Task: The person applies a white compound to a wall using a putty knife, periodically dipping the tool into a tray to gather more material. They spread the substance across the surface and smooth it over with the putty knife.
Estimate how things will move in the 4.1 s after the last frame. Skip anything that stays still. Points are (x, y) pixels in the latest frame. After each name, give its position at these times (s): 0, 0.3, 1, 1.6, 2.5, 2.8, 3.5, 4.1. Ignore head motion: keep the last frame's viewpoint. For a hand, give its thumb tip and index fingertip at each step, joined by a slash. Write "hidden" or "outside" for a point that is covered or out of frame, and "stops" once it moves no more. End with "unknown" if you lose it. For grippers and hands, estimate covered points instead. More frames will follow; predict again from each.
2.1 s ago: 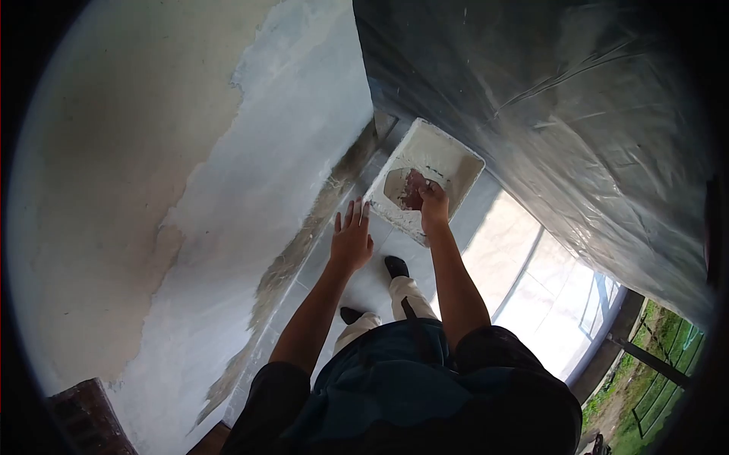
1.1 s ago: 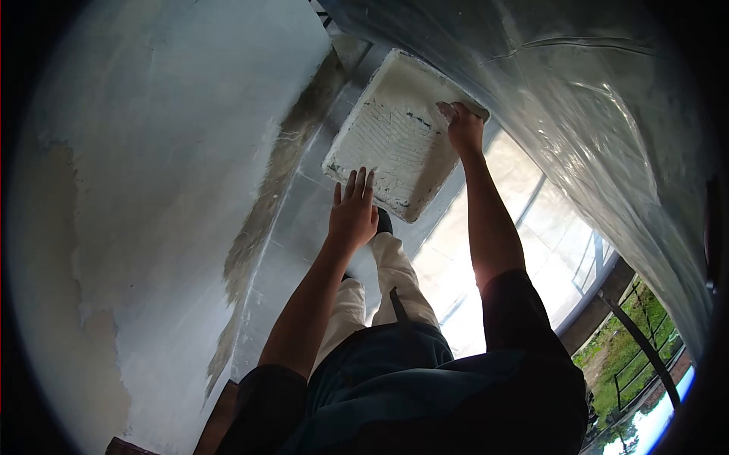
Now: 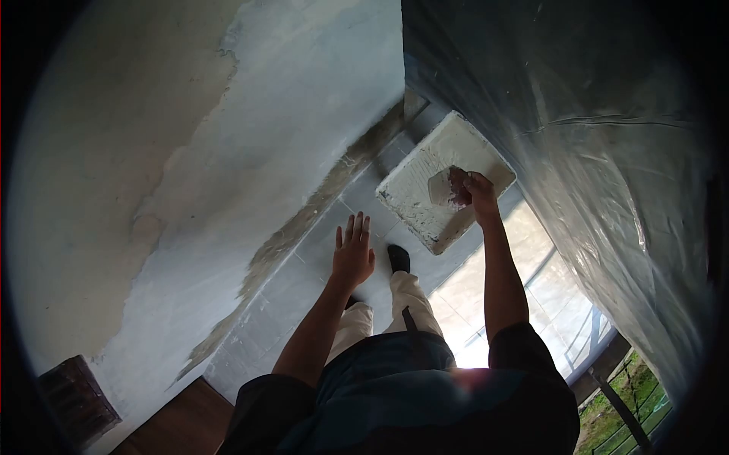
red putty knife coated in white compound: (450, 187) (371, 168) (147, 254) (183, 196) (172, 229) (111, 253) (115, 261) (116, 254)
left hand: (370, 252)/(365, 218) (313, 254)/(295, 220) (228, 271)/(193, 252) (219, 265)/(194, 241) (226, 259)/(198, 233) (214, 265)/(188, 237) (206, 264)/(185, 239) unknown
right hand: (464, 180)/(459, 178) (392, 163)/(383, 152) (178, 254)/(151, 264) (206, 219)/(187, 225) (187, 218)/(166, 223) (106, 238)/(97, 241) (115, 248)/(105, 257) (111, 246)/(106, 246)

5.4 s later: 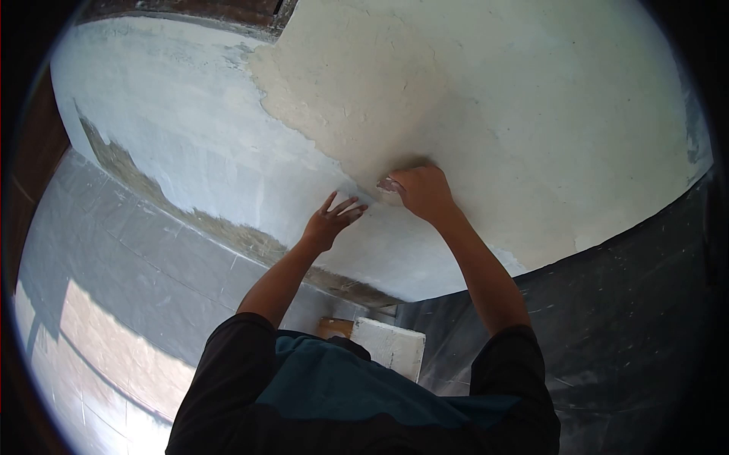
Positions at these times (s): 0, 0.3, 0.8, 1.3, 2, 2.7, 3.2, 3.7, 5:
red putty knife coated in white compound: (390, 187) (392, 174) (414, 174) (403, 183) (408, 178) (418, 191) (425, 197) (428, 192) (430, 203)
right hand: (399, 180)/(397, 174) (404, 172)/(402, 165) (417, 175)/(419, 168) (412, 179)/(412, 174) (416, 180)/(418, 177) (427, 197)/(430, 189) (434, 198)/(439, 191) (436, 197)/(441, 189) (438, 208)/(443, 202)

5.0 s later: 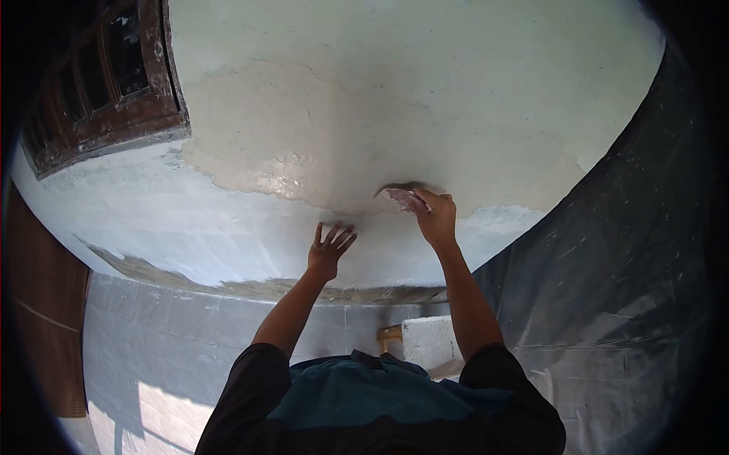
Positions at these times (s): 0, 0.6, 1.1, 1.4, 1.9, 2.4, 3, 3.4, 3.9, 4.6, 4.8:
red putty knife coated in white compound: (402, 199) (403, 209) (416, 202) (385, 227) (414, 218) (400, 213) (408, 221) (396, 219) (402, 222) (397, 219) (408, 225)
right hand: (412, 200)/(414, 192) (420, 210)/(422, 200) (426, 206)/(427, 196) (401, 224)/(402, 217) (425, 220)/(429, 212) (414, 217)/(416, 212) (425, 225)/(429, 221) (414, 226)/(420, 221) (415, 226)/(421, 222) (411, 223)/(416, 217) (422, 230)/(426, 225)

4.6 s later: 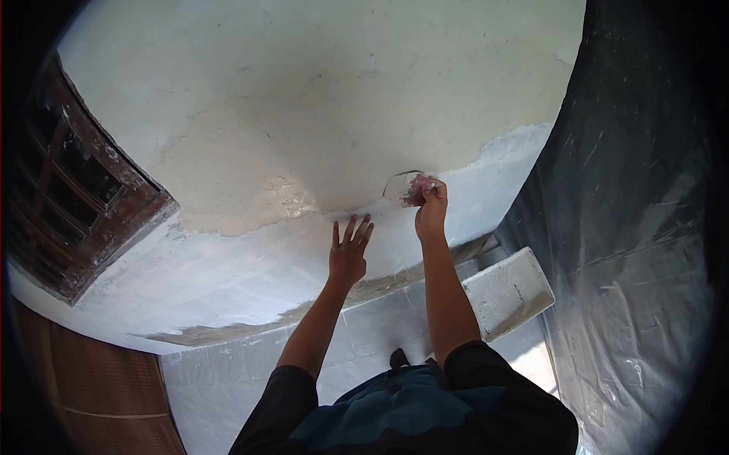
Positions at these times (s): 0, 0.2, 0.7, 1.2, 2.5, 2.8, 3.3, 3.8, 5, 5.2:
red putty knife coated in white compound: (409, 190) (422, 192) (417, 184) (437, 192) (494, 238) (525, 264) (548, 292) (535, 287) (525, 295) (522, 299)
right hand: (424, 188)/(427, 181) (437, 191)/(439, 184) (437, 183)/(440, 179) (450, 189)/(452, 186) (505, 240)/(508, 237) (537, 267)/(535, 266) (554, 291)/(554, 290) (540, 289)/(539, 281) (527, 289)/(528, 288) (525, 292)/(526, 291)

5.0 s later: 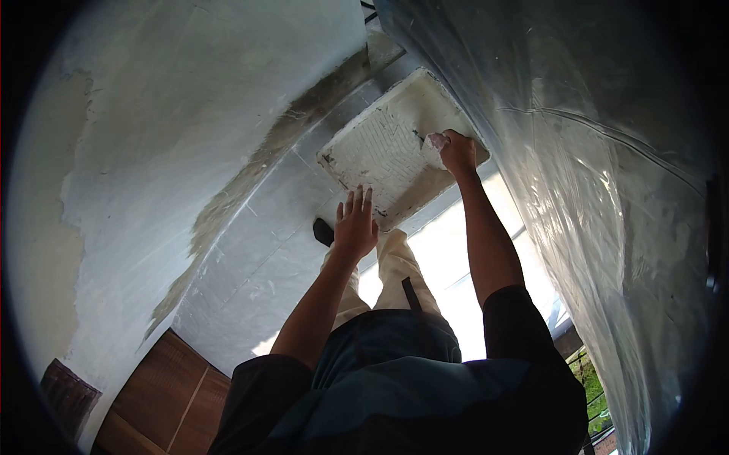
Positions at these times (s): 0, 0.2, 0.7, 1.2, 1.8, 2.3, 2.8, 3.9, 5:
red putty knife coated in white compound: (436, 148) (431, 156) (388, 166) (280, 177) (112, 76) (117, 59) (163, 39) hidden hidden
right hand: (438, 138)/(441, 135) (434, 144)/(438, 141) (402, 166)/(397, 155) (296, 184)/(287, 161) (130, 103)/(124, 69) (148, 85)/(104, 80) (172, 63)/(146, 56) unknown

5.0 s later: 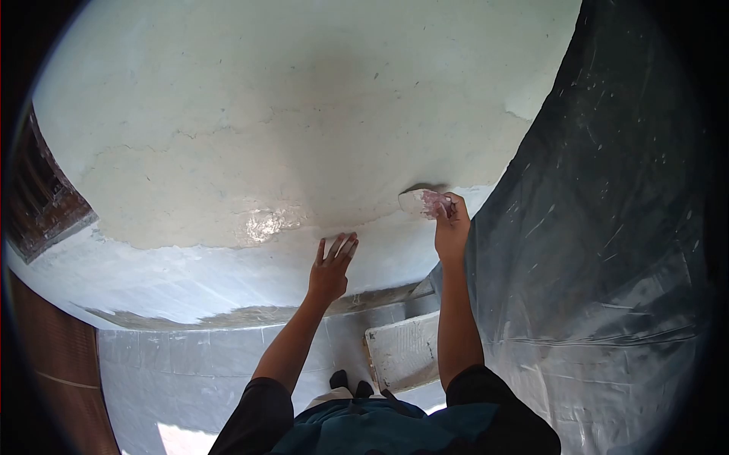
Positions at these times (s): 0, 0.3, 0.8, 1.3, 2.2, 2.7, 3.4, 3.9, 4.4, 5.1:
red putty knife coated in white compound: (425, 204) (425, 208) (400, 212) (426, 210) (418, 205) (406, 213) (415, 206) (432, 219) (443, 305) (451, 360)
left hand: (338, 271)/(356, 241) (338, 271)/(355, 242) (338, 271)/(354, 243) (338, 273)/(355, 244) (341, 275)/(355, 243) (340, 275)/(355, 242) (344, 279)/(359, 243) (345, 280)/(359, 243) (370, 311)/(384, 280) (376, 371)/(378, 358)
right hand: (432, 205)/(435, 196) (433, 208)/(437, 199) (416, 211)/(419, 201) (433, 208)/(438, 199) (426, 204)/(429, 194) (422, 212)/(426, 202) (429, 210)/(432, 199) (441, 225)/(445, 218) (449, 309)/(453, 303) (457, 354)/(459, 357)

